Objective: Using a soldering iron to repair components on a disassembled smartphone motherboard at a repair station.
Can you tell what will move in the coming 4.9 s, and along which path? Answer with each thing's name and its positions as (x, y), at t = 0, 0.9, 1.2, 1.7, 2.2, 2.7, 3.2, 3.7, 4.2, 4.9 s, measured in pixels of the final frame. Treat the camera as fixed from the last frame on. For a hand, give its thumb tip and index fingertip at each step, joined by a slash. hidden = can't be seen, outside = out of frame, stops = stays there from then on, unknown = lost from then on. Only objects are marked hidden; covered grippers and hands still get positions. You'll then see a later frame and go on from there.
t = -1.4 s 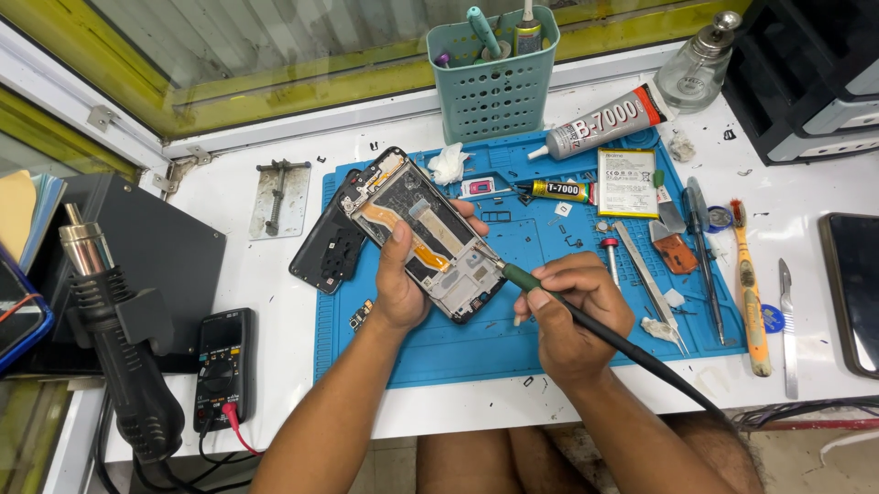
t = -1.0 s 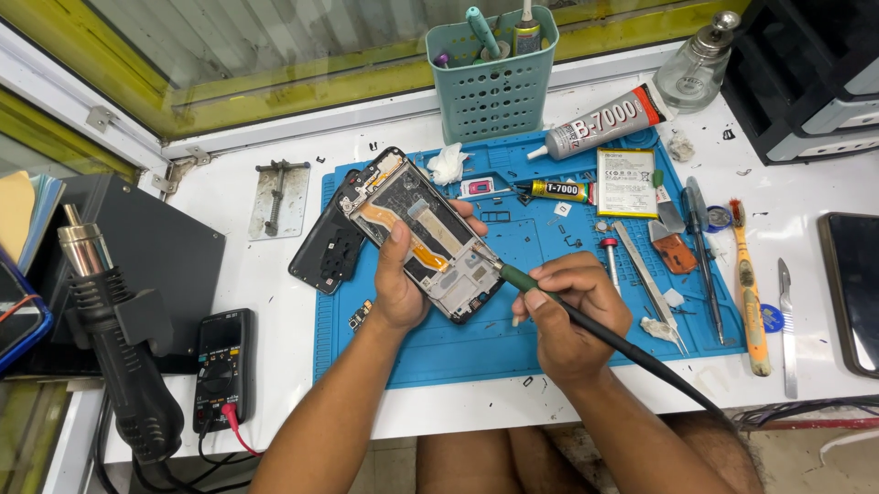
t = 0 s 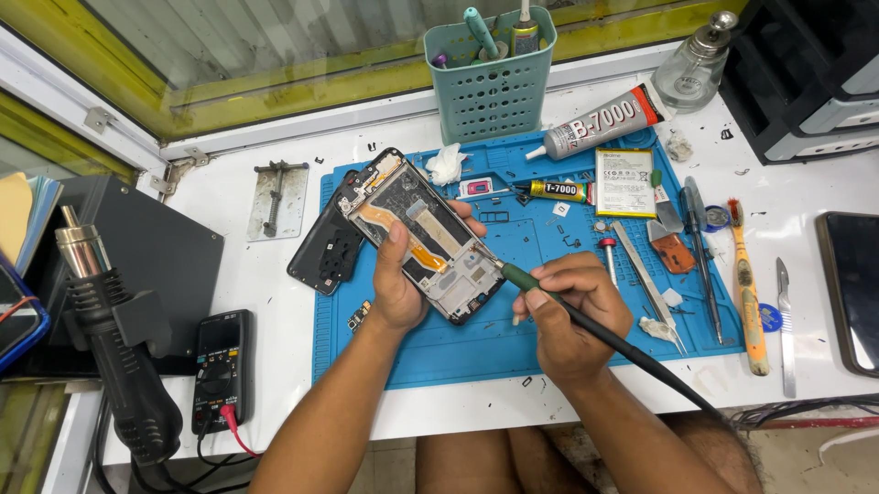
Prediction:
disassembled smartphone frame with orange flex cable: (423, 236) (423, 236) (422, 236) (424, 235) (425, 234) (424, 236) (421, 235) (423, 235) (450, 260) (466, 261)
black soldering iron with green grip: (593, 327) (597, 331) (596, 331) (598, 330) (598, 330) (598, 331) (596, 330) (602, 334) (672, 295) (643, 269)
left hand: (398, 223)/(467, 205) (397, 223)/(470, 205) (399, 223)/(470, 206) (397, 218)/(469, 204) (398, 217)/(470, 204) (398, 220)/(469, 203) (397, 221)/(470, 206) (396, 219)/(469, 201) (406, 241)/(485, 229) (404, 226)/(505, 232)
right hand: (537, 287)/(547, 293) (535, 286)/(544, 294) (534, 286)/(543, 291) (540, 285)/(546, 292) (542, 284)/(546, 290) (539, 285)/(548, 292) (536, 285)/(545, 292) (541, 290)/(553, 297) (627, 254)/(638, 253) (587, 245)/(612, 229)

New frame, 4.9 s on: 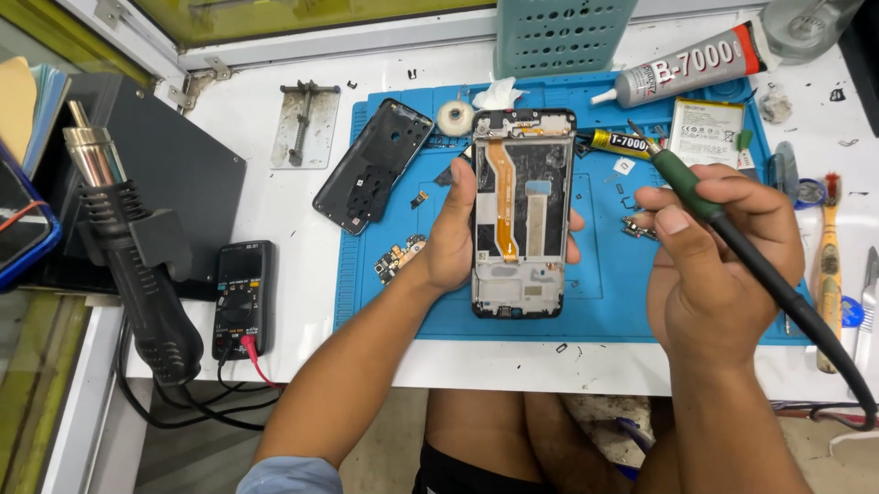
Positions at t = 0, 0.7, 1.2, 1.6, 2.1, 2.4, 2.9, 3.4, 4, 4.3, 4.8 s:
disassembled smartphone frame with orange flex cable: (522, 213) (516, 206) (549, 271) (549, 277) (550, 276) (539, 282) (529, 263) (517, 273) stops
black soldering iron with green grip: (738, 243) (772, 249) (755, 239) (745, 239) (746, 239) (731, 249) (790, 272) (776, 291) (770, 291) stops
left hand: (456, 164)/(570, 183) (451, 158)/(560, 169) (525, 208)/(597, 273) (535, 219)/(597, 279) (537, 214)/(608, 259) (525, 197)/(610, 271) (505, 181)/(599, 247) (511, 189)/(599, 275) stops
right hand: (671, 208)/(707, 191) (710, 210)/(744, 191) (663, 207)/(704, 188) (644, 220)/(681, 196) (643, 219)/(684, 195) (630, 217)/(669, 201) (702, 250)/(744, 220) (683, 277)/(716, 261) (671, 275)/(702, 265) (665, 273)/(699, 264) (665, 269)/(699, 260)

